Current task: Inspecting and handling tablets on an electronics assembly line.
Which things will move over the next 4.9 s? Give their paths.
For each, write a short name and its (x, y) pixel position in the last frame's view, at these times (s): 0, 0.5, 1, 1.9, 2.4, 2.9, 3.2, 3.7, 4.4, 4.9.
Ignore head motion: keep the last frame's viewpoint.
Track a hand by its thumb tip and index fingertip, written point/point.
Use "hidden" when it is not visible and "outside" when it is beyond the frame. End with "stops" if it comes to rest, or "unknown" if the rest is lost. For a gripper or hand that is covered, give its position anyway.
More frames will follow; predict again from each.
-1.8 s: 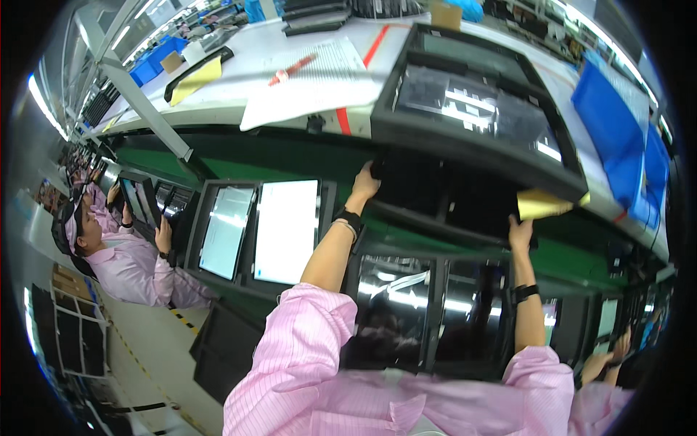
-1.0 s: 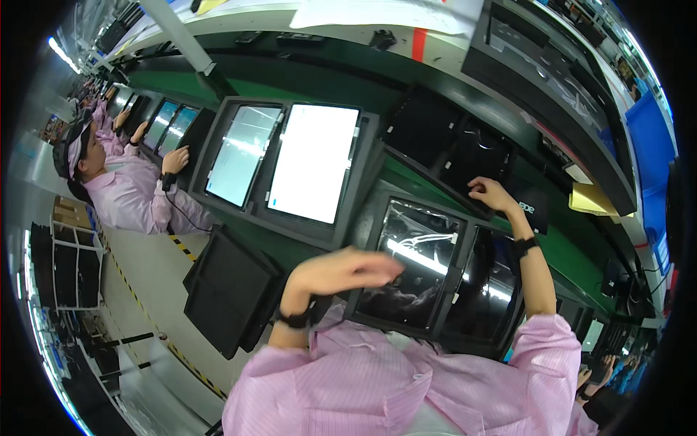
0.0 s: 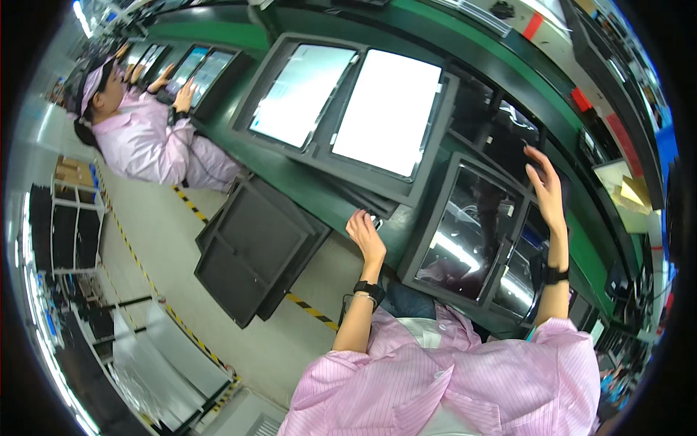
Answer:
black two-slot foam tray: (253, 251) (253, 251) (253, 251) (253, 251) (247, 257) (270, 261) (393, 219) (522, 263) (501, 250) (501, 254)
gray tablet with protective film: (563, 185) (563, 185) (563, 185) (540, 165) (575, 146) (615, 259) (612, 329) (599, 367) (595, 338) (627, 321)
left hand: (369, 218)/(367, 211) (364, 220)/(365, 215) (299, 228)/(305, 221) (271, 298)/(282, 296) (269, 295)/(271, 290) (242, 318)/(234, 300) (267, 253)/(257, 207) (551, 201)/(569, 201) (443, 179)/(463, 162) (428, 210)/(447, 182)
right hand: (531, 169)/(529, 151) (553, 261)/(554, 251) (555, 198)/(556, 192) (553, 159)/(557, 149) (592, 163)/(600, 152) (589, 276)/(593, 292) (570, 347)/(574, 355) (549, 382)/(542, 396) (546, 363)/(543, 380) (584, 333)/(583, 322)

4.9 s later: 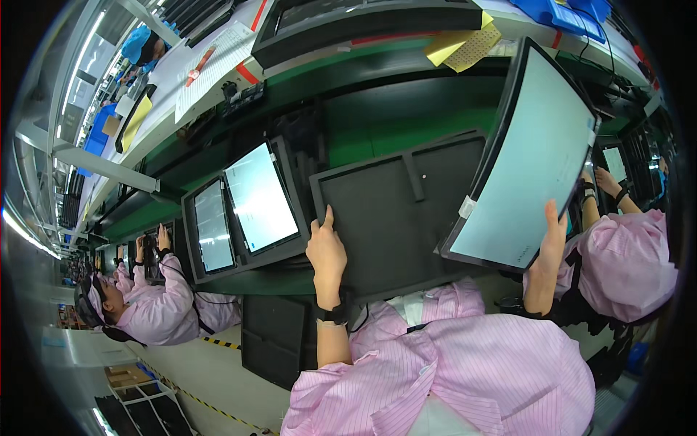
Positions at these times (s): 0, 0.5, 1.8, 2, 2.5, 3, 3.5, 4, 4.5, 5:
black two-slot foam tray: (412, 216) (337, 248) stops
gray tablet with protective film: (525, 163) (468, 175) (418, 210) (416, 213) (412, 216) (413, 221) (404, 232) (374, 210) (370, 193) (348, 202)
gray tablet with protective film: (558, 107) (558, 107) (558, 107) (558, 107) (558, 107) (558, 107) (558, 107) (558, 107) (502, 104) (516, 90)
left hand: (331, 237)/(326, 208) (397, 284)/(407, 243) (404, 317)/(372, 262) (399, 316)/(371, 262) (396, 314)/(372, 262) (402, 320)/(359, 272) (348, 299)/(368, 247) (354, 266)/(347, 233) (364, 244)/(352, 215) (344, 263)/(331, 229)
right hand: (550, 200)/(547, 189) (506, 198)/(491, 189) (463, 208)/(451, 204) (456, 208)/(444, 206) (451, 211)/(442, 207) (458, 214)/(450, 208) (447, 227)/(444, 224) (486, 115)/(498, 108) (481, 126)/(489, 105) (528, 101)/(524, 93)

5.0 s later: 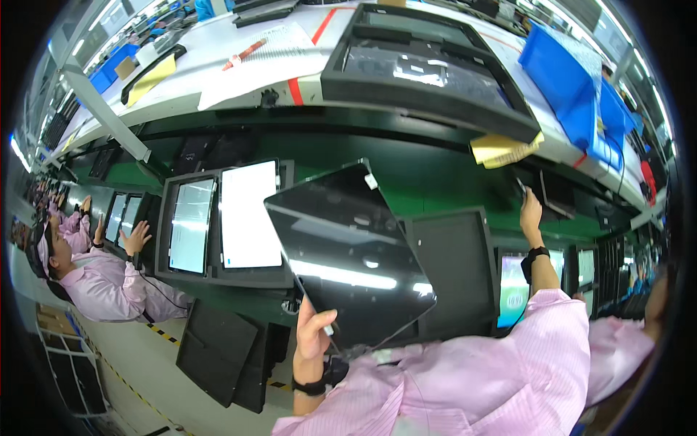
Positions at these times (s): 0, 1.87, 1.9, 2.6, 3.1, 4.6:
gray tablet with protective film: (348, 256) (445, 355) (448, 355) (442, 318) (482, 342) (404, 347)
gray tablet with protective film: (522, 187) hidden hidden hidden hidden (441, 281)
left hand: (331, 315)/(324, 276) (395, 363)/(397, 371) (389, 346)/(393, 359) (305, 313)/(315, 337) (306, 293)/(323, 321) (468, 278)/(429, 309)
right hand: (527, 198)/(526, 190) (440, 270)/(418, 309) (438, 273)/(422, 320) (506, 299)/(511, 325) (466, 284)/(451, 312) (416, 240)/(382, 267)

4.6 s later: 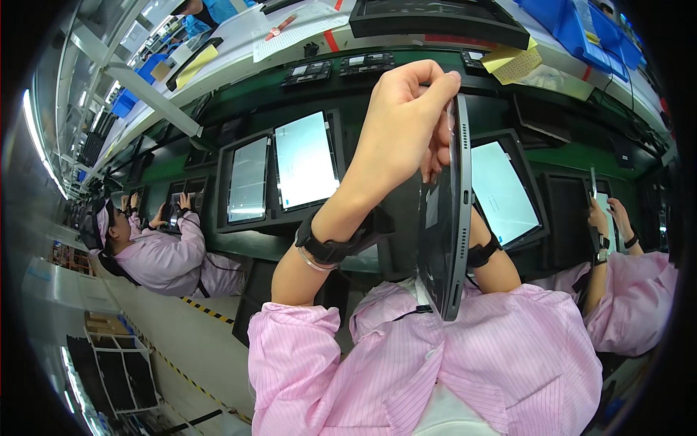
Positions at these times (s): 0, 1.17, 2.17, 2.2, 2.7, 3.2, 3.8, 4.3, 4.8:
gray tablet with protective film: (449, 202) (334, 215) (379, 223) (370, 230) (348, 234) (350, 240) (327, 190) (326, 196) (340, 177)
left hand: (460, 76)/(444, 107) (221, 126)/(259, 152) (286, 96)/(304, 119) (281, 99)/(299, 125) (272, 144)/(275, 143) (268, 134)/(286, 149) (239, 118)/(268, 142) (259, 159)/(267, 154) (274, 159)/(283, 158)
right hand: (443, 123)/(421, 148) (436, 177)/(439, 172) (436, 119)/(434, 122) (435, 116)/(433, 120) (391, 97)/(395, 105) (403, 108)/(400, 111) (400, 300)/(396, 279) (438, 188)/(399, 170) (431, 161)/(418, 151)

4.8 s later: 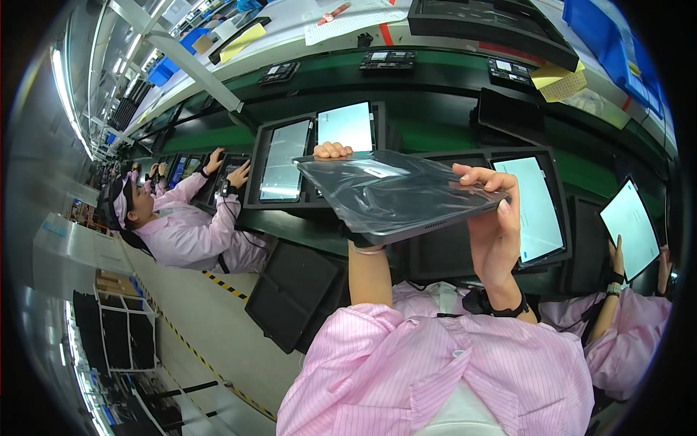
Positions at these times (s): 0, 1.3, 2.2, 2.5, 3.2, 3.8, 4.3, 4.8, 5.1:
gray tablet with protective film: (397, 196) (482, 167) (509, 198) (516, 203) (456, 213) (461, 201) stops
gray tablet with protective film: (530, 207) (530, 207) (530, 207) (530, 207) (530, 207) (525, 209) (532, 210) (495, 198) (475, 213)
left hand: (321, 158)/(331, 158) (392, 133)/(421, 133) (450, 105)/(489, 142) (413, 208)/(433, 200) (426, 250)/(425, 234) (433, 244)/(433, 211) (462, 252)/(472, 228) (466, 199)/(462, 181) (444, 204)/(446, 190)
right hand: (504, 204)/(489, 186) (561, 171)/(530, 157) (518, 180)/(509, 180) (573, 143)/(556, 137) (470, 170)/(470, 161) (545, 194)/(555, 187) (550, 193)/(557, 196) (541, 202)/(540, 197) (552, 178)/(511, 148)

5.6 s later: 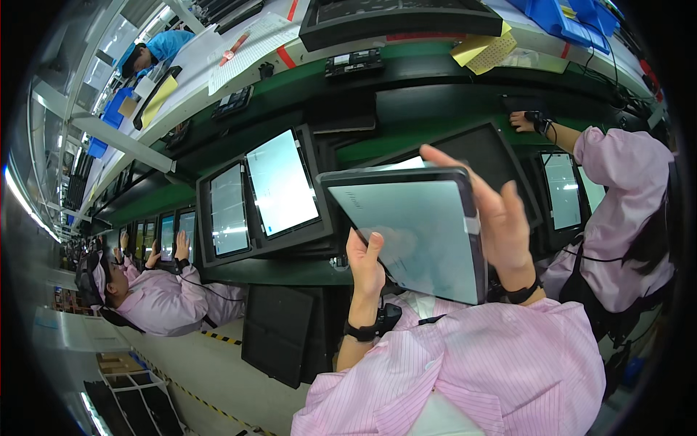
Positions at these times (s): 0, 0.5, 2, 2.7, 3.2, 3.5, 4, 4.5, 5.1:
gray tablet with protective film: (412, 229) (391, 190) (440, 200) (447, 223) (443, 256) (446, 259) (456, 256) (468, 252) (505, 230)
left hand: (373, 233)/(373, 213) (387, 270)/(353, 221) (418, 287)/(419, 249) (409, 351)/(397, 323) (390, 306)/(391, 234) (392, 313)/(392, 239) (400, 315)/(402, 239) (419, 309)/(423, 226) (449, 336)/(446, 213)
right hand: (512, 180)/(436, 158) (462, 206)/(457, 195) (472, 159)/(463, 156) (523, 167)/(491, 150) (498, 169)/(483, 168) (497, 176)/(480, 174) (514, 179)/(492, 173) (525, 174)/(508, 170) (581, 161)/(559, 153)

